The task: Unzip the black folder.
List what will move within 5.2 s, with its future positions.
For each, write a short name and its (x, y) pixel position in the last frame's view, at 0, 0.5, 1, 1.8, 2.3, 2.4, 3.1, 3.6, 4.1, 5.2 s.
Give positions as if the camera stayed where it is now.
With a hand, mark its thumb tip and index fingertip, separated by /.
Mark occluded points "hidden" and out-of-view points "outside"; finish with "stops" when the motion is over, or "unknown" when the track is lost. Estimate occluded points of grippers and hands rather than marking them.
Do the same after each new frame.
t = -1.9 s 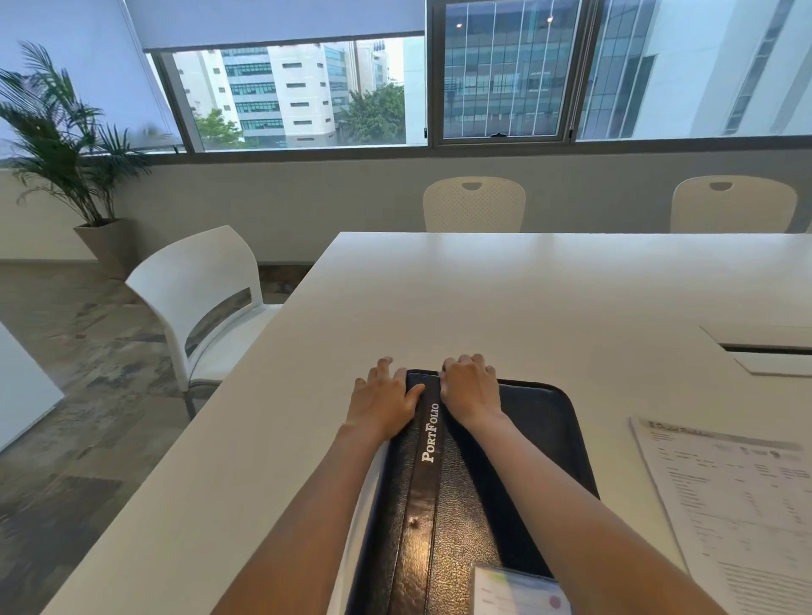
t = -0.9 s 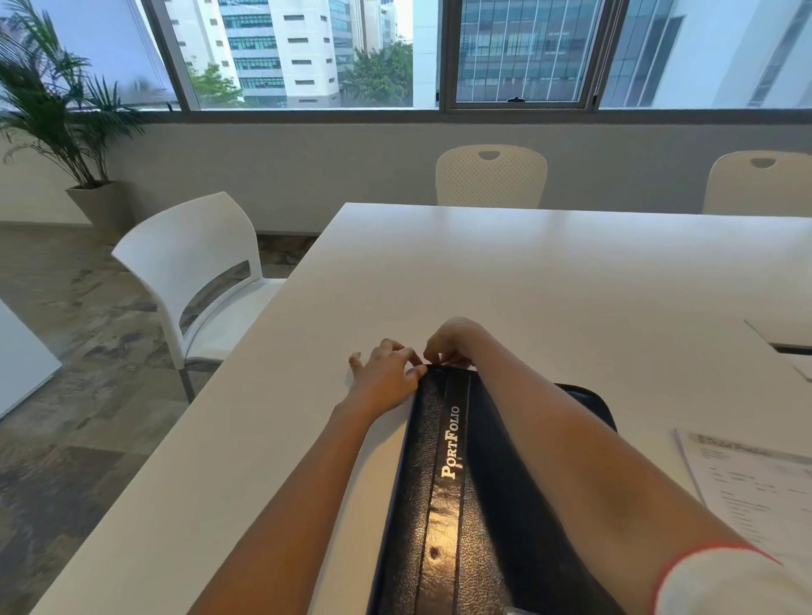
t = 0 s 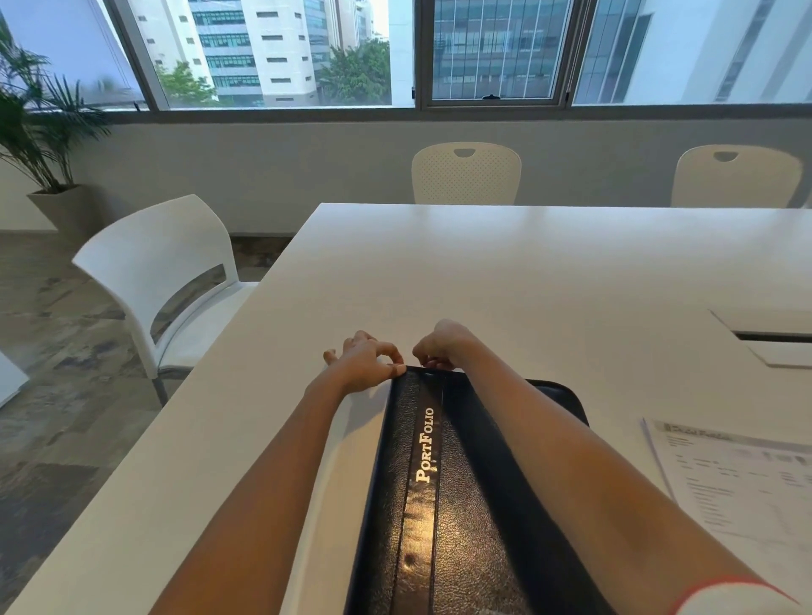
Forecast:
black zippered portfolio folder: (476, 507) (475, 504) (479, 501) (480, 513) (474, 523) (474, 520) (473, 522) (476, 529) (478, 542) (473, 530)
left hand: (404, 368)/(402, 366) (378, 368)/(375, 367) (475, 366)/(472, 369) (510, 361)/(505, 363) (584, 434)/(580, 419) (614, 476)/(602, 466) (645, 522)/(606, 509) (649, 540)/(617, 518) outside outside
right hand: (421, 358)/(425, 360) (546, 370)/(553, 369) (560, 387)/(547, 383) (593, 462)/(588, 459) (624, 537)/(615, 528) (630, 547)/(621, 540) outside outside outside outside

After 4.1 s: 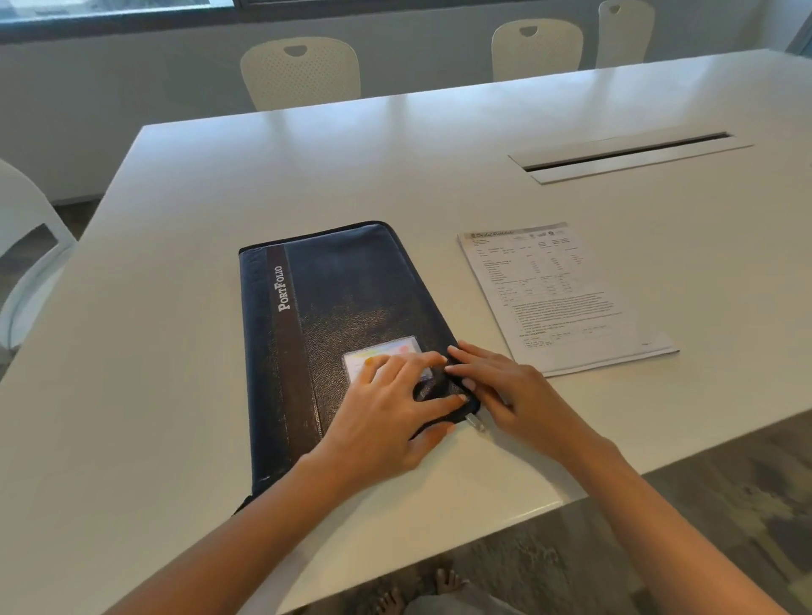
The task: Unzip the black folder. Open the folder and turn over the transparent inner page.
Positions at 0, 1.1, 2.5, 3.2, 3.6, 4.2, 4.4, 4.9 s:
black zippered portfolio folder: (345, 336) (341, 332) (343, 331) (335, 321) (289, 349) (236, 372) (233, 373) (227, 378)
left hand: (451, 424)/(459, 400) (450, 423)/(460, 428) (228, 553)/(245, 529) (374, 400)/(344, 335) (236, 391)/(227, 351) outside outside (88, 510)/(61, 462)
right hand: (469, 384)/(446, 362) (473, 411)/(446, 377) (482, 401)/(454, 373) (449, 334)/(433, 286) (361, 355)/(356, 311) (367, 366)/(366, 326) stops

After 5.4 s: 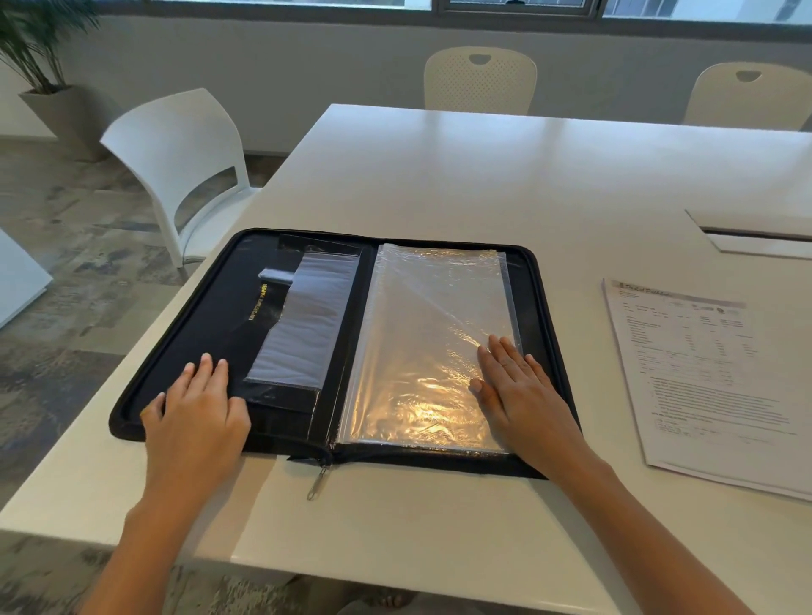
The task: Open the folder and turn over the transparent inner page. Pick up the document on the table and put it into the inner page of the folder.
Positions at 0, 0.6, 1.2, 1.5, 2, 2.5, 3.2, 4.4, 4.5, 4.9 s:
printed paper document: (717, 380) (717, 380) (703, 386) (711, 388) (768, 312) (787, 264) (726, 209) (662, 267) (661, 276) (740, 273)
left hand: (232, 396)/(219, 361) (513, 347)/(482, 301) (645, 402)/(616, 349) (638, 402)/(616, 353) (682, 292)/(645, 262) (675, 261)/(695, 246) (631, 248)/(646, 228) (608, 260)/(601, 241) (602, 265)/(591, 250) (583, 282)/(532, 259)
right hand: (476, 383)/(480, 343) (542, 360)/(553, 327) (733, 381)/(801, 404) (767, 381)/(801, 394) outside outside (810, 343)/outside (711, 341)/(718, 319) (713, 343)/(724, 320) (773, 347)/(790, 330)

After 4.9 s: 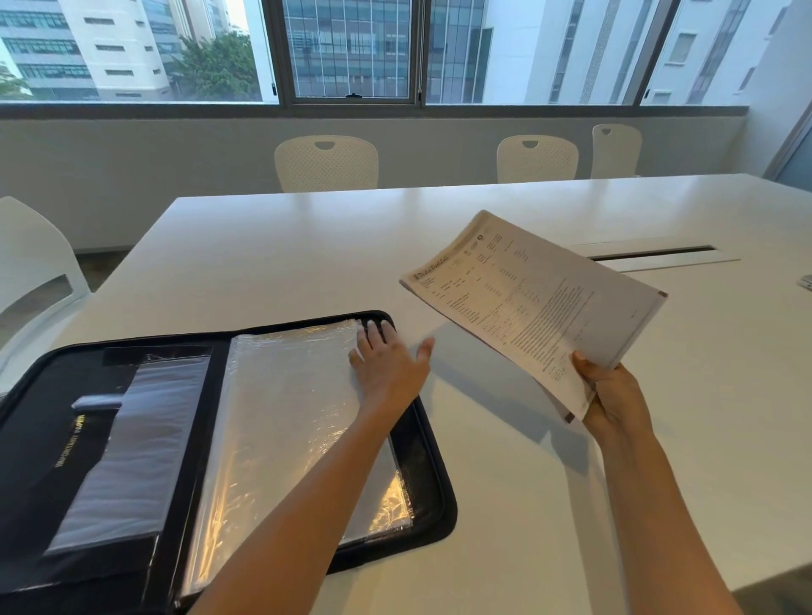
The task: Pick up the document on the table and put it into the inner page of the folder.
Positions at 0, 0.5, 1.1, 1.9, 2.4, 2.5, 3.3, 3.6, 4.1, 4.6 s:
black zippered portfolio folder: (203, 450) (205, 447) (222, 433) (233, 435) (228, 436) (230, 437) (237, 430) stops
printed paper document: (533, 304) (521, 315) (505, 318) (519, 334) (527, 341) (528, 342) (514, 343) (507, 339) (510, 329) (494, 330)
left hand: (424, 336)/(382, 323) (422, 380)/(407, 349) (422, 482)/(432, 434) (396, 412)/(406, 399) (395, 401)/(399, 399) (396, 397)/(402, 392) (400, 422)/(410, 420) (401, 425)/(405, 418) (405, 427)/(420, 420) (404, 428)/(420, 418)
right hand: (571, 357)/(577, 341) (559, 364)/(566, 346) (541, 368)/(546, 350) (558, 387)/(561, 366) (572, 391)/(574, 370) (573, 388)/(576, 369) (571, 373)/(566, 359) (568, 365)/(563, 351) (570, 353)/(565, 341) (554, 345)/(549, 334)

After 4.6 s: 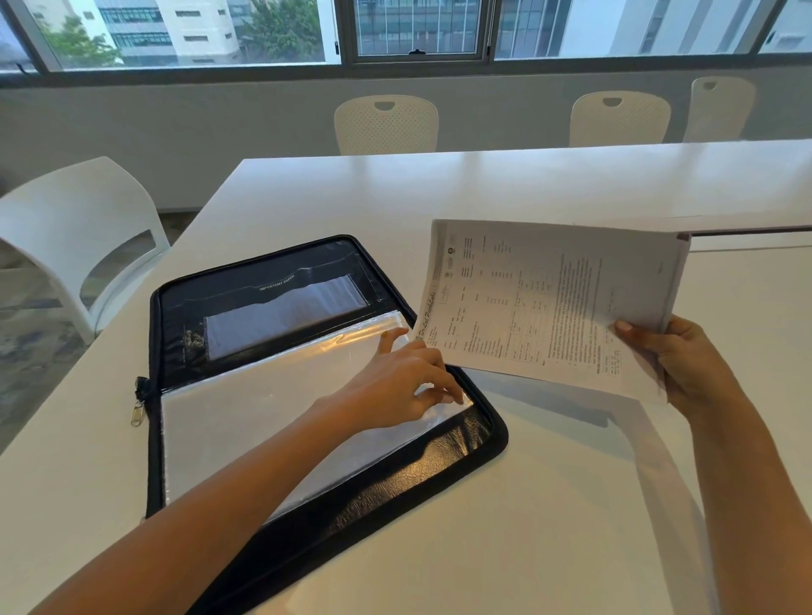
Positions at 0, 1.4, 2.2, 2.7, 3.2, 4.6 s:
black zippered portfolio folder: (292, 378) (293, 377) (293, 374) (295, 364) (296, 361) (293, 368)
printed paper document: (552, 304) (532, 344) (518, 332) (494, 333) (472, 336) (343, 409)
left hand: (447, 395)/(465, 387) (412, 345)/(425, 338) (389, 303)/(393, 299) (414, 300)/(406, 294) (439, 401)/(429, 345) (460, 410)/(439, 352)
right hand: (620, 325)/(615, 312) (602, 354)/(588, 345) (588, 342)/(574, 342) (557, 319)/(541, 319) (537, 325)/(522, 324) (454, 351)/(447, 345)

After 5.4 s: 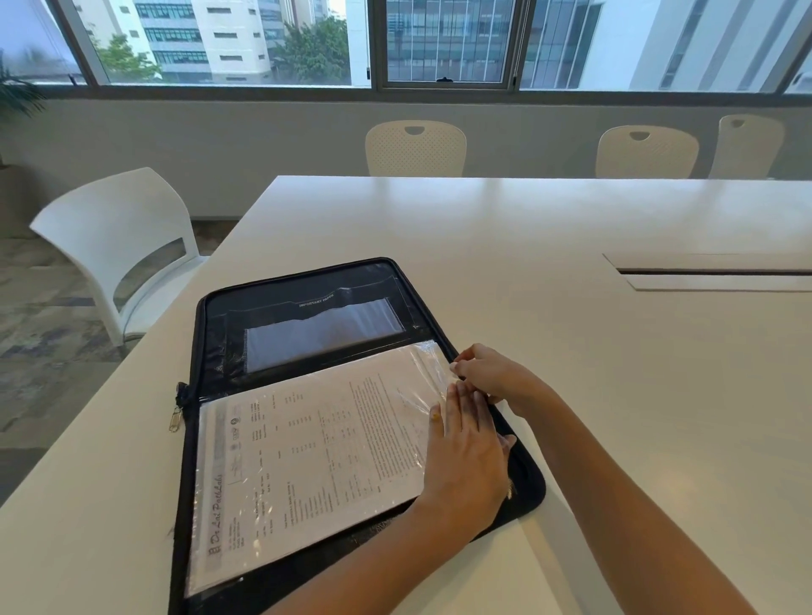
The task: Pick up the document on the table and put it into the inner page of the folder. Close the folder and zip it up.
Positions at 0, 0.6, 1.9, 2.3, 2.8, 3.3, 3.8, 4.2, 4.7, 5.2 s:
black zippered portfolio folder: (330, 391) (328, 390) (332, 370) (332, 371) (332, 364) (366, 377) (435, 359) (441, 369) (433, 373) (436, 374)
printed paper document: (330, 450) (331, 449) (376, 405) (375, 407) (393, 384) (400, 388) (400, 388) hidden hidden hidden
left hand: (504, 429)/(475, 381) (580, 497)/(537, 423) (178, 353)/(145, 360) (168, 356)/(158, 369) (162, 365)/(159, 357) (327, 374)/(322, 347) (477, 439)/(470, 403) (498, 473)/(490, 423) (492, 484)/(481, 420) (322, 493)/(331, 438)
right hand: (452, 365)/(454, 365) (484, 391)/(485, 407) (525, 358)/(541, 370) (511, 415)/(523, 416) (515, 362)/(515, 358) (477, 308)/(473, 303) (529, 317)/(526, 317) (533, 369)/(536, 359) (501, 414)/(508, 386) (395, 482)/(410, 429)

